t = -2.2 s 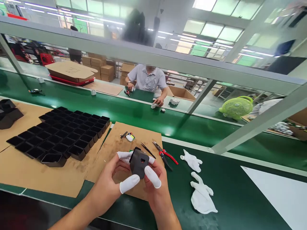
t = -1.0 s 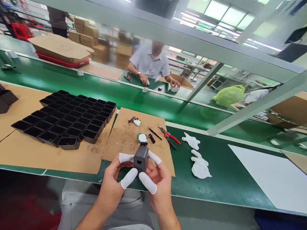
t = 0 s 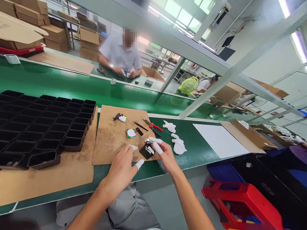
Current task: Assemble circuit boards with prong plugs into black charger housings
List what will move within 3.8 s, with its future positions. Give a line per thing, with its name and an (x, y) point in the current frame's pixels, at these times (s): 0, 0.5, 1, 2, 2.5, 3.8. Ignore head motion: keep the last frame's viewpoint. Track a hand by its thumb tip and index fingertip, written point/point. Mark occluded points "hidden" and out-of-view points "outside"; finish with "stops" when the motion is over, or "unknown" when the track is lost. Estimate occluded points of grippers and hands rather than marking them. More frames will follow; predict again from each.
assembled black charger: (147, 151) (156, 153) (157, 146) (154, 136) (153, 138) (164, 145)
left hand: (136, 160)/(137, 154) (144, 158)/(145, 156) (140, 161)/(143, 159) (129, 160)/(125, 153) (130, 161)/(127, 154) (130, 162)/(128, 155)
right hand: (153, 143)/(148, 139) (152, 155)/(150, 151) (153, 157)/(151, 153) (152, 155)/(150, 147) (152, 158)/(148, 153) (152, 155)/(154, 147)

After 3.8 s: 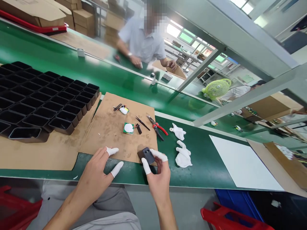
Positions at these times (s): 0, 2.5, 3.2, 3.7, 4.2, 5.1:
assembled black charger: (146, 156) (150, 56) stops
green circuit board with prong plug: (129, 128) (131, 130) (133, 129) (123, 135) (127, 138) (141, 145)
black charger housing: (29, 134) (29, 134) (29, 134) (29, 134) (39, 130) (123, 147)
right hand: (145, 158)/(150, 150) (126, 139)/(126, 122) (128, 134)/(129, 124) (121, 141)/(120, 130) unknown

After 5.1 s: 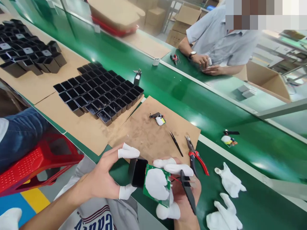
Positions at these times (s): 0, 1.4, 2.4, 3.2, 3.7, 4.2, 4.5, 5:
green circuit board with prong plug: (157, 185) (145, 176) (144, 167) (141, 166) (137, 166) (130, 175) (130, 173) (136, 166)
black charger housing: (138, 172) (133, 171) (137, 164) (136, 163) (131, 164) (122, 173) (121, 170) (125, 162)
left hand: (136, 182)/(139, 158) (136, 181)/(141, 159) (143, 185)/(143, 156) (141, 178)/(144, 153) (137, 176)/(138, 153) (127, 180)/(134, 160) (125, 178)/(131, 160) (126, 169)/(134, 156)
right hand: (147, 214)/(160, 171) (136, 194)/(148, 164) (135, 177)/(143, 153) (136, 173)/(141, 154) (139, 175)/(139, 152) (132, 178)/(127, 160) (127, 175)/(130, 163) (131, 161)/(132, 153)

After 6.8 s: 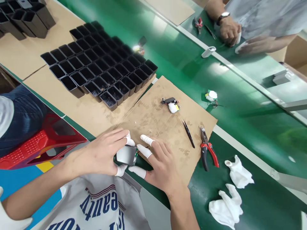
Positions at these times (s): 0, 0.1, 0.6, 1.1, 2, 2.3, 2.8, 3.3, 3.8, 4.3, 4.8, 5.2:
green circuit board with prong plug: (136, 155) (135, 156) (133, 163) (135, 163) (155, 165) (194, 184) (176, 181) (165, 174) (163, 173) stops
black charger housing: (126, 155) (125, 156) (122, 161) (122, 159) (140, 162) (150, 164) (153, 167) (149, 165) (147, 164) stops
left hand: (122, 157)/(126, 153) (120, 159)/(125, 154) (118, 168)/(126, 157) (119, 167)/(128, 156) (138, 174)/(146, 151) (145, 176)/(152, 151) (150, 180)/(158, 155) (149, 178)/(158, 153) (146, 175)/(158, 153) (148, 178)/(157, 153) (146, 175)/(156, 152) (145, 174)/(156, 151)
right hand: (131, 165)/(133, 148) (128, 168)/(131, 150) (126, 175)/(131, 155) (131, 172)/(136, 156) (147, 177)/(159, 153) (187, 211)/(198, 164) (172, 218)/(179, 159) (156, 205)/(178, 163) (153, 196)/(169, 163) (151, 195)/(170, 160) (152, 193)/(168, 158) (151, 192)/(178, 163)

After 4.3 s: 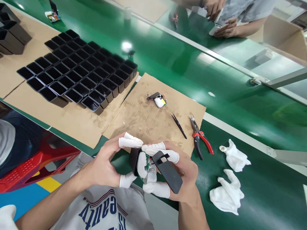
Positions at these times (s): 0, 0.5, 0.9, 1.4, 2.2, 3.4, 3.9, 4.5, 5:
green circuit board with prong plug: (144, 165) (144, 164) (144, 164) (152, 167) (143, 164) outside outside outside outside
black charger housing: (134, 160) (134, 160) (134, 159) (136, 158) (134, 159) outside outside outside outside
left hand: (137, 175)/(142, 148) (136, 172)/(141, 147) (136, 172)/(141, 146) (134, 170)/(139, 144) (135, 170)/(140, 147) outside outside outside outside
right hand: (137, 191)/(147, 151) (137, 188)/(146, 150) (138, 187)/(154, 153) (144, 200)/(161, 150) (135, 189)/(148, 155) outside outside unknown

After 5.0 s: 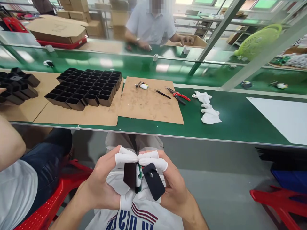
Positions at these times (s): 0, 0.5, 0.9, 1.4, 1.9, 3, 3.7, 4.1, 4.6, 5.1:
green circuit board with prong plug: (140, 174) (150, 162) (171, 133) (166, 131) (156, 132) (154, 133) (152, 134) stops
black charger housing: (130, 176) (129, 158) (143, 142) (154, 139) (148, 140) (146, 140) stops
left hand: (135, 187)/(136, 162) (126, 170)/(129, 148) (142, 157)/(140, 132) (156, 152)/(153, 126) (157, 156)/(150, 128) (154, 154)/(147, 128) (154, 154)/(148, 129) (156, 155)/(148, 127) stops
right hand: (137, 183)/(136, 160) (155, 181)/(154, 147) (180, 140)/(175, 119) (175, 147)/(168, 123) (162, 148)/(162, 122) (161, 147)/(158, 122) (156, 144)/(159, 120) (154, 142)/(155, 121) (154, 141)/(153, 121) (153, 143)/(152, 123)

